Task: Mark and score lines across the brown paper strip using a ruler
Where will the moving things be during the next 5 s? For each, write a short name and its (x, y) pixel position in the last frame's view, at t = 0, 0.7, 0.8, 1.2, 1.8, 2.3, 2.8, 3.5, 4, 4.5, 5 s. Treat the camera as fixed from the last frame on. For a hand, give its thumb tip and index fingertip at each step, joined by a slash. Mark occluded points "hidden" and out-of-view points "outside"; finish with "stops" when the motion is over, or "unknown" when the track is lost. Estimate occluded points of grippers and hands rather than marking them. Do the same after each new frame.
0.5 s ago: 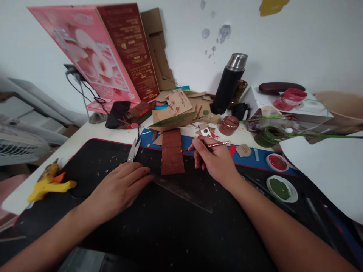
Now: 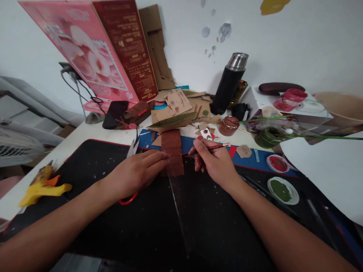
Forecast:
red pencil: (209, 149) (205, 149) (205, 149) (203, 150) (201, 153) (200, 153) (202, 154) (202, 154) (202, 153) (201, 153) (205, 150)
left hand: (161, 168)/(172, 164) (165, 164)/(174, 161) (166, 164)/(175, 161) (166, 164)/(175, 161) (167, 164)/(175, 161) (167, 164)/(175, 160) (166, 163)/(175, 161) (166, 164)/(174, 162) (166, 164)/(175, 162) (167, 163)/(175, 162) (163, 162)/(172, 160)
right hand: (193, 139)/(190, 155) (190, 140)/(188, 155) (190, 141)/(188, 156) (189, 142)/(187, 157) (187, 145)/(185, 158) (187, 145)/(185, 160) (187, 145)/(186, 161) (187, 145)/(186, 162) (187, 145)/(186, 160) (187, 144)/(185, 158) (191, 141)/(189, 157)

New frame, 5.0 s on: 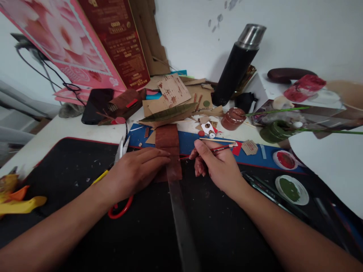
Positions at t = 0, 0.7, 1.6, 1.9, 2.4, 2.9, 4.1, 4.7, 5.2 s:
clear plastic ruler: (179, 209) (158, 112) (156, 112) (156, 111) (157, 111) (159, 110) (160, 110) (142, 106) (139, 104)
red pencil: (211, 151) (203, 162) (209, 154) (208, 154) (208, 154) (199, 163) (198, 163) (217, 148) (219, 145)
brown paper strip: (168, 150) (159, 155) (174, 152) stops
left hand: (159, 165)/(170, 162) (148, 144)/(148, 141) (156, 148)/(158, 149) (157, 148)/(158, 148) (157, 148)/(159, 148) (157, 148)/(158, 149) (157, 149)/(159, 148) (153, 145)/(155, 145) (149, 141)/(149, 142)
right hand: (194, 140)/(192, 158) (187, 150)/(186, 168) (196, 137)/(197, 160) (194, 139)/(195, 160) (195, 139)/(195, 159) (183, 154)/(182, 170) (181, 154)/(181, 170) (203, 133)/(197, 150) (203, 133)/(197, 147)

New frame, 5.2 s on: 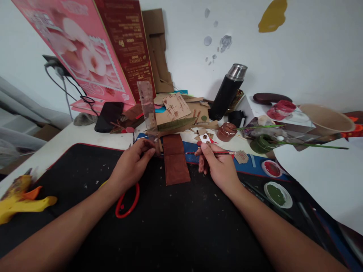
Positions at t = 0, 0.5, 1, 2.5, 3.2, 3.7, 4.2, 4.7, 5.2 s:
clear plastic ruler: (150, 117) (159, 122) (161, 125) (171, 149) (177, 173) (187, 188) (188, 195) (183, 159) (191, 171)
red pencil: (214, 153) (203, 159) (201, 163) (199, 169) (215, 151) (210, 151) (208, 157) (205, 163) (201, 170)
brown paper strip: (175, 159) (175, 159) (175, 159) (176, 165) (157, 190) (171, 175) (174, 181) (172, 168) (176, 172)
left hand: (156, 148)/(155, 149) (159, 153)/(158, 153) (160, 156)/(158, 154) (175, 169)/(170, 169) (150, 183)/(146, 185) (147, 178)/(155, 188) (151, 168)/(156, 166) (157, 145)/(160, 150) (168, 145)/(171, 151)
right hand: (202, 142)/(197, 154) (191, 153)/(188, 158) (190, 158)/(184, 160) (185, 164)/(179, 165) (205, 143)/(195, 148) (199, 146)/(193, 147) (193, 153)/(190, 154) (188, 164)/(186, 165) (181, 171)/(182, 172)

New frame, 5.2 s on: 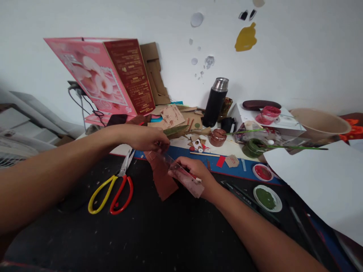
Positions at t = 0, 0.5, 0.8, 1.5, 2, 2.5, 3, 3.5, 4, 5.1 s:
clear plastic ruler: (180, 173) (175, 181) (175, 183) (161, 224) (169, 232) (169, 216) (177, 203) (177, 194) (177, 188) (174, 188)
brown paper strip: (161, 172) (162, 171) (166, 166) stops
left hand: (159, 150)/(162, 155) (169, 149)/(174, 156) (167, 146)/(171, 151) (128, 191)/(138, 190) (142, 201)/(152, 202) (132, 197)/(145, 194) (139, 200)/(151, 192) (146, 199)/(156, 192) (144, 203)/(156, 193) (150, 197)/(158, 191)
right hand: (168, 172)/(171, 173) (173, 176)/(173, 178) (171, 174)/(174, 178) (172, 166)/(167, 165) (171, 167)/(167, 167) (172, 165)/(169, 168) stops

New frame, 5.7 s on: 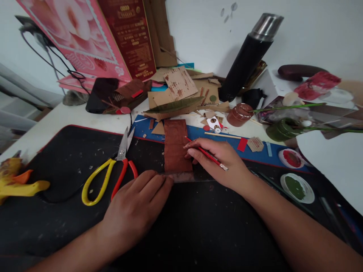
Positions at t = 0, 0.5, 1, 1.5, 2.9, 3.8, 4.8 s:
red pencil: (205, 153) (206, 154) (213, 159) (214, 156) (205, 166) (213, 160) (215, 158)
right hand: (189, 150)/(185, 152) (190, 151)/(184, 151) (190, 152)/(183, 153) (196, 145)/(181, 158) (182, 157)/(179, 176) (188, 150)/(191, 174) (191, 148)/(194, 173)

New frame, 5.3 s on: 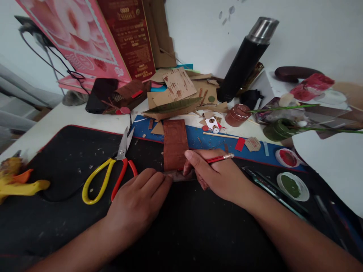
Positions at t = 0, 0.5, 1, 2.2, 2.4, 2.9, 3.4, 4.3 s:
clear plastic ruler: (190, 176) (186, 177) (193, 176) (199, 177) (199, 190) (194, 175) (191, 168) (192, 168)
red pencil: (209, 162) (202, 167) (212, 157) (224, 145) (226, 143) (225, 142) (227, 150) (221, 144)
left hand: (166, 185)/(171, 182) (168, 186)/(172, 180) (165, 185)/(171, 180) (165, 188)/(173, 180) (150, 199)/(167, 188) (155, 184)/(165, 174) (169, 183)/(175, 173) (165, 201)/(177, 183)
right hand: (185, 152)/(186, 175) (180, 158)/(179, 179) (190, 148)/(192, 173) (207, 129)/(197, 149) (209, 127)/(199, 147) (210, 124)/(200, 144) (205, 133)/(196, 152) (204, 129)/(197, 147)

